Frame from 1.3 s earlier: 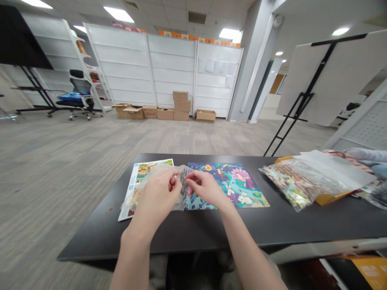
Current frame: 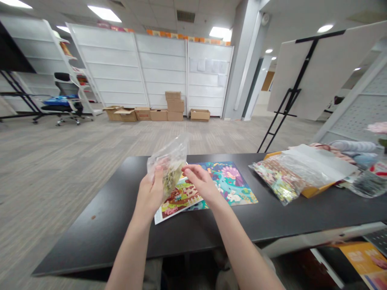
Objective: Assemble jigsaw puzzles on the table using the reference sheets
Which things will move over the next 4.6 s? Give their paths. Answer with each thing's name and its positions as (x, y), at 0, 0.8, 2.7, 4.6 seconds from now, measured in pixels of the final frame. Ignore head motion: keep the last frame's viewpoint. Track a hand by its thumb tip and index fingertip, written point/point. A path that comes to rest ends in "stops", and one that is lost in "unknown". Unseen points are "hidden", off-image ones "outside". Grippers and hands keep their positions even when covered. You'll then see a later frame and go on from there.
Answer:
clear bag of large puzzle pieces: (167, 171) (211, 164) (275, 172) (130, 199)
clear bag of small puzzle pieces: (282, 176) (282, 176) (314, 146) hidden
picture reference sheet: (180, 197) (180, 197) (148, 185) (164, 189)
yellow box with white lid: (314, 170) (314, 170) (314, 170) (306, 168)
left hand: (163, 166)/(169, 161) (211, 191)/(208, 162) (167, 197)/(164, 192) (118, 182)/(100, 178)
right hand: (184, 171)/(182, 170) (219, 161)/(210, 158) (308, 166)/(297, 162) (282, 172)/(288, 168)

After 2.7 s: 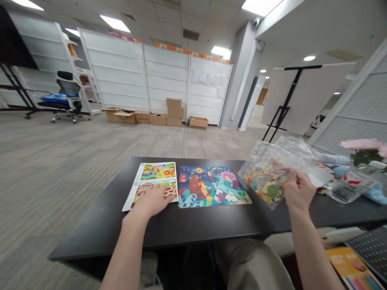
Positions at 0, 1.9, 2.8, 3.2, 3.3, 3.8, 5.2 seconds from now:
clear bag of large puzzle pieces: (266, 176) (135, 195) (133, 193) stops
picture reference sheet: (154, 183) (171, 186) stops
forest animal jigsaw puzzle: (212, 186) (212, 186) (214, 183) (215, 185) (217, 188) (220, 206) (221, 199)
yellow box with white lid: (314, 175) (292, 174) (259, 171) (247, 158) (244, 157) (217, 163) (208, 167)
left hand: (171, 194)/(167, 191) (127, 178)/(109, 173) (206, 196)/(204, 185) (209, 204)/(204, 190) (211, 209)/(205, 194) (219, 239)/(211, 214) (210, 221)/(210, 206)
right hand: (292, 171)/(284, 168) (273, 178)/(278, 174) (260, 174)/(258, 172) (250, 168)/(248, 168) (248, 167)/(245, 167) (223, 172)/(220, 174) (211, 180)/(210, 180)

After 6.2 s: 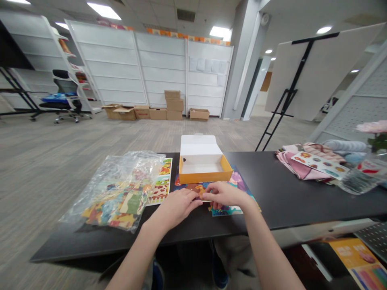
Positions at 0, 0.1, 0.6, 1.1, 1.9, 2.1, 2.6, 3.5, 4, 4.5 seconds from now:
blue leaf-pattern puzzle pieces: (203, 201) (203, 201) (201, 200) (201, 198) (202, 191) (200, 190) (196, 186) (212, 163) (208, 168) (208, 168)
left hand: (201, 201)/(200, 201) (200, 202)/(198, 202) (195, 203)/(199, 202) (193, 204)/(195, 205) (192, 200)/(196, 200) (192, 196)/(193, 196) (195, 191)/(194, 192) (182, 196)/(184, 186) (180, 219)/(181, 203) (180, 216)/(183, 204)
right hand: (200, 197)/(207, 200) (200, 197)/(207, 200) (206, 206)/(205, 200) (206, 202)/(208, 202) (204, 193)/(204, 191) (202, 191)/(204, 190) (198, 189)/(205, 187) (212, 161)/(211, 162) (213, 160)/(211, 159) (197, 192)/(195, 191)

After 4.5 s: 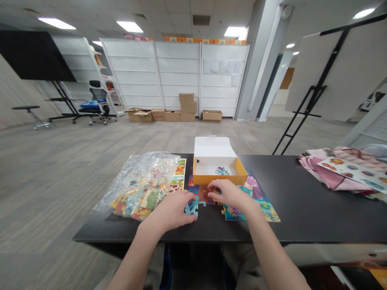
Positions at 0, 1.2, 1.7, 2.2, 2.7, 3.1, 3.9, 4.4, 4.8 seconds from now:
teal corner puzzle pieces: (192, 208) (232, 169) (239, 169) hidden hidden hidden hidden hidden hidden
left hand: (194, 216)/(196, 204) (209, 192)/(210, 187) (220, 206)/(222, 198) (233, 216)/(231, 202) (235, 209)/(231, 206) (236, 210)/(229, 207) (232, 218)/(231, 208) (229, 216)/(234, 209) (231, 219)/(234, 209)
right hand: (210, 193)/(209, 192) (226, 166)/(224, 167) (232, 167)/(231, 167) (248, 186)/(245, 188) (243, 195)/(243, 194) (248, 218)/(244, 203) (248, 218)/(242, 202) (248, 218)/(243, 203) (248, 217)/(245, 202)

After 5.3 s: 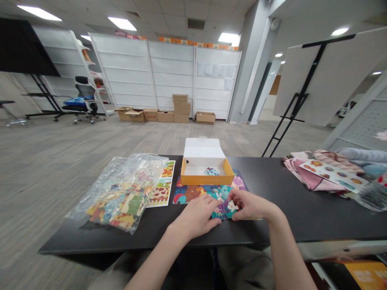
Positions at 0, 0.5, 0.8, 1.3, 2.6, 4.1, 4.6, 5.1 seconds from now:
purple flower-pattern puzzle pieces: (226, 209) (223, 204) (221, 203) (215, 194) (208, 170) stops
teal and green puzzle pieces: hidden hidden hidden hidden (246, 210) (250, 201) stops
left hand: (220, 222)/(221, 207) (217, 217)/(221, 200) (213, 214)/(217, 201) (214, 203)/(217, 189) (224, 210)/(220, 203) (246, 212)/(240, 201) (248, 212)/(243, 201) (248, 212)/(247, 202)
right hand: (235, 220)/(230, 203) (233, 214)/(228, 198) (229, 212)/(225, 198) (221, 201)/(215, 188) (243, 177)/(245, 177) (249, 195)/(256, 200) (250, 197)/(255, 200) (247, 191)/(250, 192)

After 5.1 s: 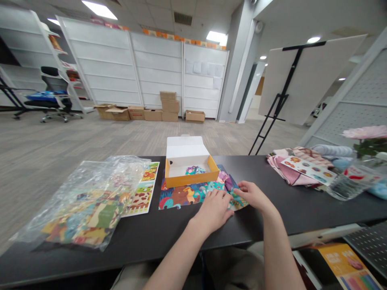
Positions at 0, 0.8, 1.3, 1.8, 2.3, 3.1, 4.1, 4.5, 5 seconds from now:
teal and green puzzle pieces: (237, 200) (235, 207) (227, 205) (219, 202) (208, 201) (204, 192) (183, 172) stops
left hand: (233, 212)/(232, 202) (228, 215)/(229, 205) (217, 209)/(221, 198) (215, 207)/(218, 190) (208, 195)/(208, 185) (207, 192)/(204, 183) (176, 166)/(179, 164) (177, 171)/(181, 166) (197, 203)/(196, 195)
right hand: (232, 191)/(236, 192) (232, 198)/(234, 191) (227, 202)/(228, 194) (220, 196)/(220, 192) (210, 199)/(207, 191) (209, 180)/(212, 176) (225, 179)/(226, 182) (212, 179)/(212, 167) (210, 178)/(208, 170)

